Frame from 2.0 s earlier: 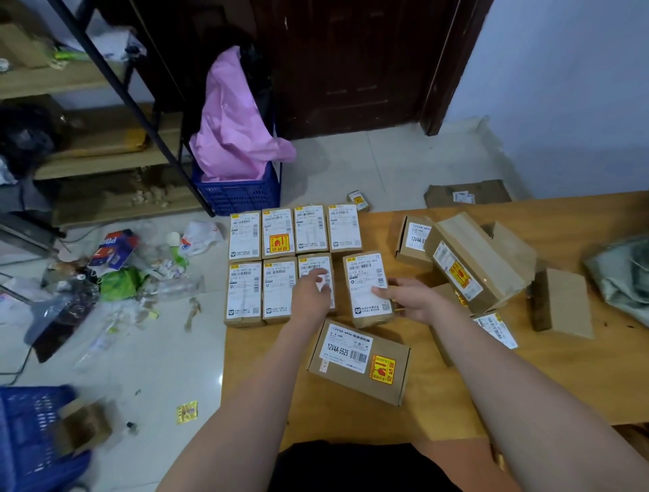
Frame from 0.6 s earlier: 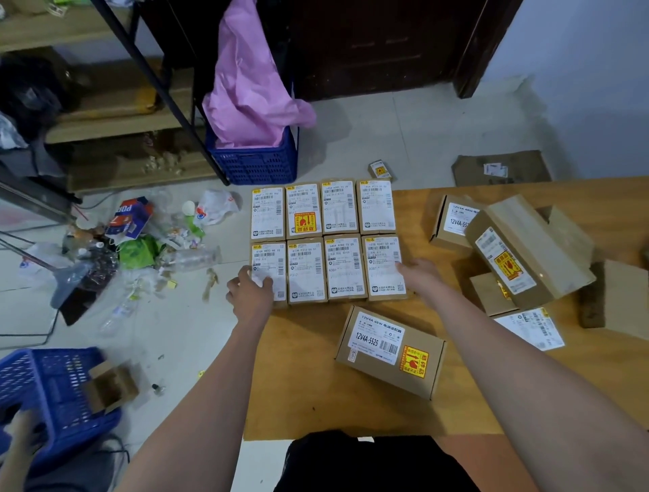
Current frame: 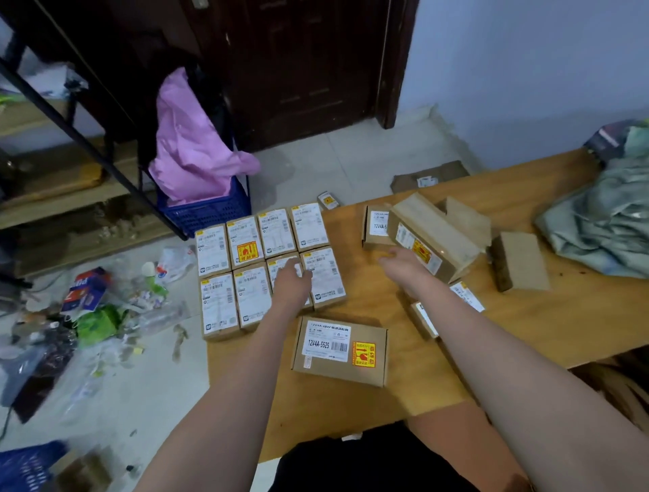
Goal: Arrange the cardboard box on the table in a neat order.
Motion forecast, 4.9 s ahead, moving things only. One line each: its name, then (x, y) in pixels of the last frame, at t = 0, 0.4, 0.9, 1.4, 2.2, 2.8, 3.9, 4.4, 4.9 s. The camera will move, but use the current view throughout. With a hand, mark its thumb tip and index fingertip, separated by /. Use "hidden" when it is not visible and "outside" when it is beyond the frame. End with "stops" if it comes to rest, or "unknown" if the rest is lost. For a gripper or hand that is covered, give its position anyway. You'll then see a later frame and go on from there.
flat cardboard box with white label and yellow sticker: (341, 351) (341, 351) (341, 351) (341, 351) (341, 351) (341, 351) (342, 354) (341, 348) (375, 335)
small cardboard box with white label: (463, 298) (463, 298) (463, 298) (463, 298) (448, 308) (455, 316) (294, 361) (257, 373) (244, 377)
left hand: (306, 268)/(298, 258) (385, 272)/(380, 263) (401, 290)/(397, 287) (373, 319)/(371, 316) (426, 318)/(412, 307) (437, 323)/(412, 313) (298, 359)/(291, 358) (261, 370)/(261, 373) (248, 376)/(249, 377)
right hand: (378, 255)/(389, 248) (420, 275)/(419, 276) (427, 296)/(426, 298) (419, 314)/(415, 317) (467, 301)/(475, 297) (467, 297)/(469, 294) (336, 338)/(357, 313) (338, 390)/(346, 318) (359, 369)/(361, 303)

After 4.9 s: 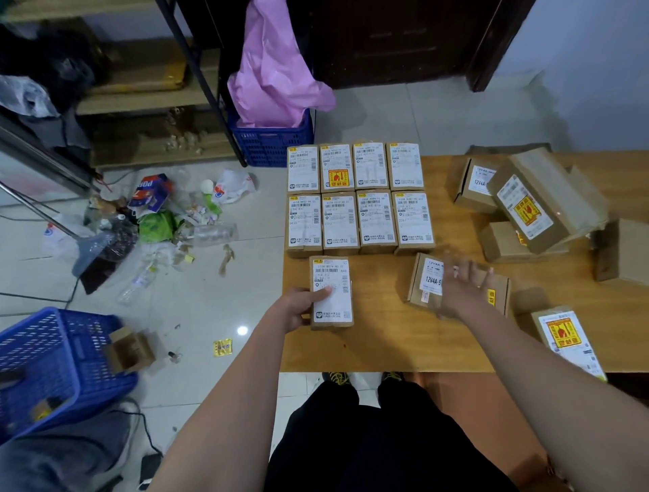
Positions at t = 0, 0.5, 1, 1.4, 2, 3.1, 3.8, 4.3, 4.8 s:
small cardboard box with white label: (331, 291) (318, 294) (305, 288) stops
small white-labelled box with yellow fragile sticker: (568, 343) (568, 343) (568, 343) (568, 343) (568, 343) (569, 345) (527, 285) (422, 252) (365, 283)
left hand: (333, 292)/(330, 294) (314, 291)/(303, 287) (294, 294)/(293, 290) (293, 288)/(287, 282) (353, 238)/(353, 241) (541, 294)/(537, 292) (514, 259)/(495, 264) (403, 266)/(401, 251) (314, 276)/(306, 258)
right hand: (436, 316)/(452, 254) (322, 295)/(329, 291) (316, 288)/(325, 280) (317, 284)/(321, 281) (383, 244)/(380, 254) (532, 331)/(581, 320) (505, 301)/(498, 247) (417, 259)/(413, 267) (368, 290)/(374, 285)

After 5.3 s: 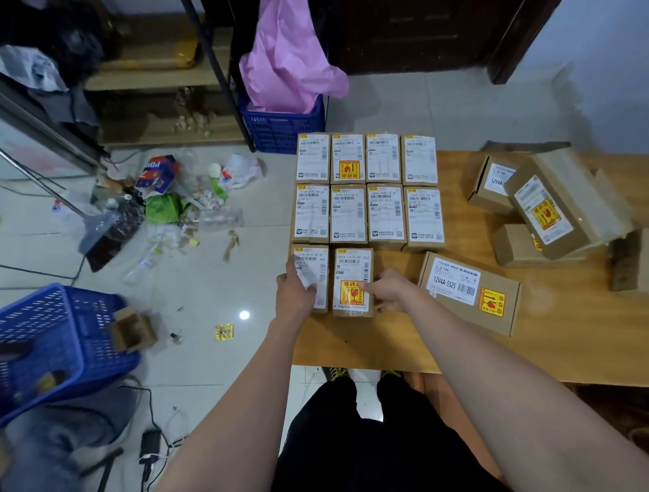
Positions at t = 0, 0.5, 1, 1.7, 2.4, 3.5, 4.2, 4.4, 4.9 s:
flat cardboard box with white label and yellow sticker: (469, 293) (469, 293) (469, 293) (513, 305) (555, 322) stops
large taped cardboard box: (564, 203) (564, 203) (564, 203) (564, 203) (569, 199) (561, 287) (568, 286) stops
small white-labelled box with two yellow fragile stickers: (526, 246) (526, 246) (526, 246) (526, 246) (526, 246) (526, 246) (542, 244) (538, 242) (556, 183)
left hand: (311, 284)/(293, 255) (312, 284)/(292, 254) (371, 250)/(366, 235) (483, 293)/(469, 276) (552, 245)/(536, 220) (534, 247)/(515, 254) (522, 209)/(500, 231) (518, 200)/(501, 231) (516, 165)/(494, 193)
right hand: (357, 288)/(368, 285) (356, 283)/(367, 272) (450, 260)/(455, 256) (545, 304)/(558, 302) (588, 205)/(647, 185) (613, 322)/(588, 262) (587, 245)/(577, 245) (581, 235)/(574, 236) (575, 200)/(592, 164)

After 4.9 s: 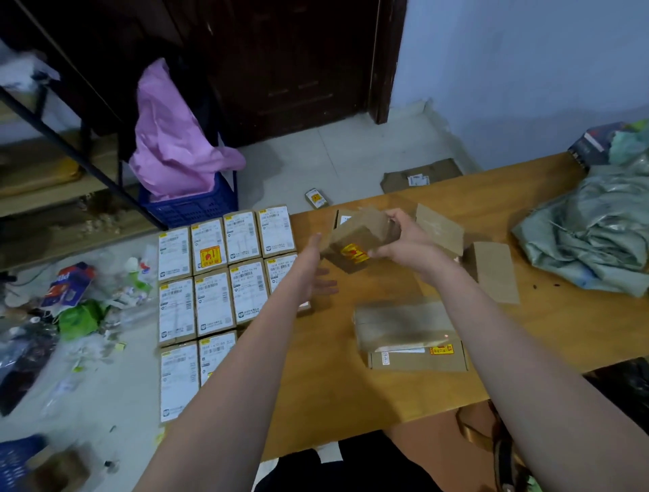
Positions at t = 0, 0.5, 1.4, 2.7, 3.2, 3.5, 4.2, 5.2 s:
small white-labelled box with two yellow fragile stickers: (358, 239) (286, 283) (271, 364) (259, 354) stops
small cardboard box with white label: (440, 230) (440, 230) (440, 230) (440, 230) (440, 230) (435, 232) (420, 216) (263, 304)
left hand: (322, 232)/(325, 254) (279, 290)/(281, 291) (223, 390)/(215, 349) (252, 317)/(243, 297) (351, 252)/(344, 236) (387, 232)/(378, 220) (372, 225)/(366, 214) (256, 298)/(237, 287)
right hand: (368, 255)/(377, 218) (281, 285)/(294, 263) (269, 366)/(280, 358) (277, 295)/(297, 286) (368, 245)/(382, 232) (404, 228)/(421, 213) (399, 223)/(427, 188) (265, 318)/(278, 309)

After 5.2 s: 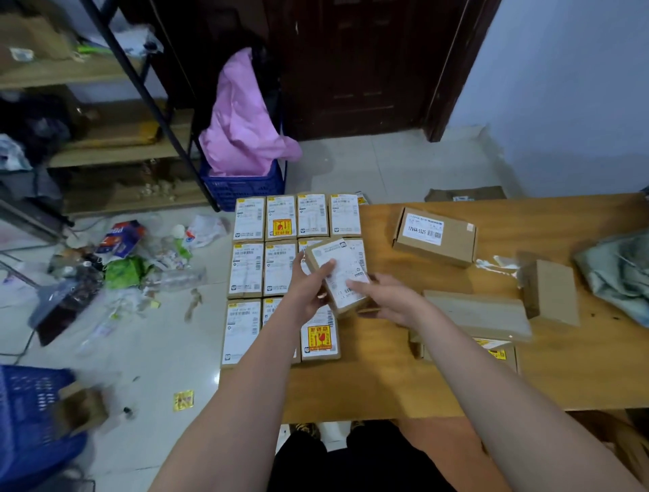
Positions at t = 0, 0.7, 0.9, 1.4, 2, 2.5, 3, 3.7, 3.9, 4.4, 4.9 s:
small cardboard box with white label: (338, 274) (338, 268) (353, 276) (364, 329) (359, 330) (358, 326) (357, 324) (365, 321) stops
left hand: (337, 265)/(315, 255) (328, 292)/(327, 292) (340, 303)/(337, 302) (310, 345)/(314, 307) (309, 346)/(313, 306) (285, 328)/(267, 293) (270, 332)/(251, 303) (327, 268)/(320, 251) (376, 244)/(368, 232) (430, 227)/(419, 216) (411, 234)/(396, 231)
right hand: (345, 284)/(352, 281) (355, 274)/(357, 275) (361, 280)/(357, 280) (375, 314)/(372, 315) (366, 315)/(377, 312) (363, 307)/(381, 315) (362, 306)/(371, 315) (374, 258)/(393, 255) (405, 236)/(417, 233) (476, 234)/(476, 236) (462, 241)/(458, 241)

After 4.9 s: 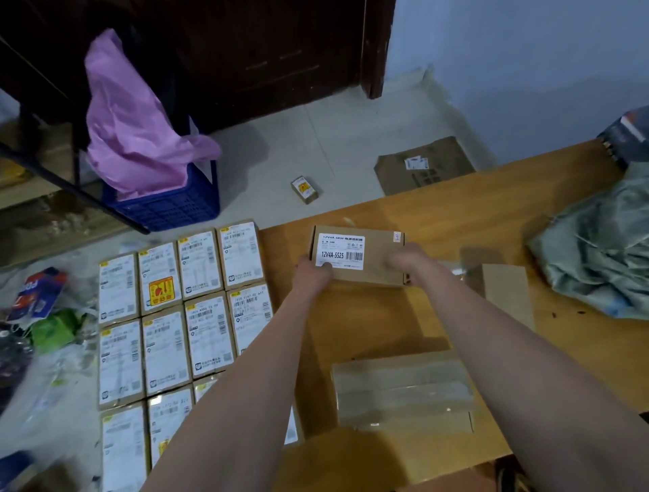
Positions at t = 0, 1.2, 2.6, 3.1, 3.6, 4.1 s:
flat cardboard box with white label: (358, 255) (328, 256) (309, 236) stops
left hand: (326, 264)/(311, 258) (288, 228)/(270, 209) (264, 264)/(248, 240) (300, 269)/(300, 259) unknown
right hand: (388, 262)/(386, 257) (341, 208)/(350, 196) (333, 222)/(345, 226) (365, 243)/(385, 239) unknown

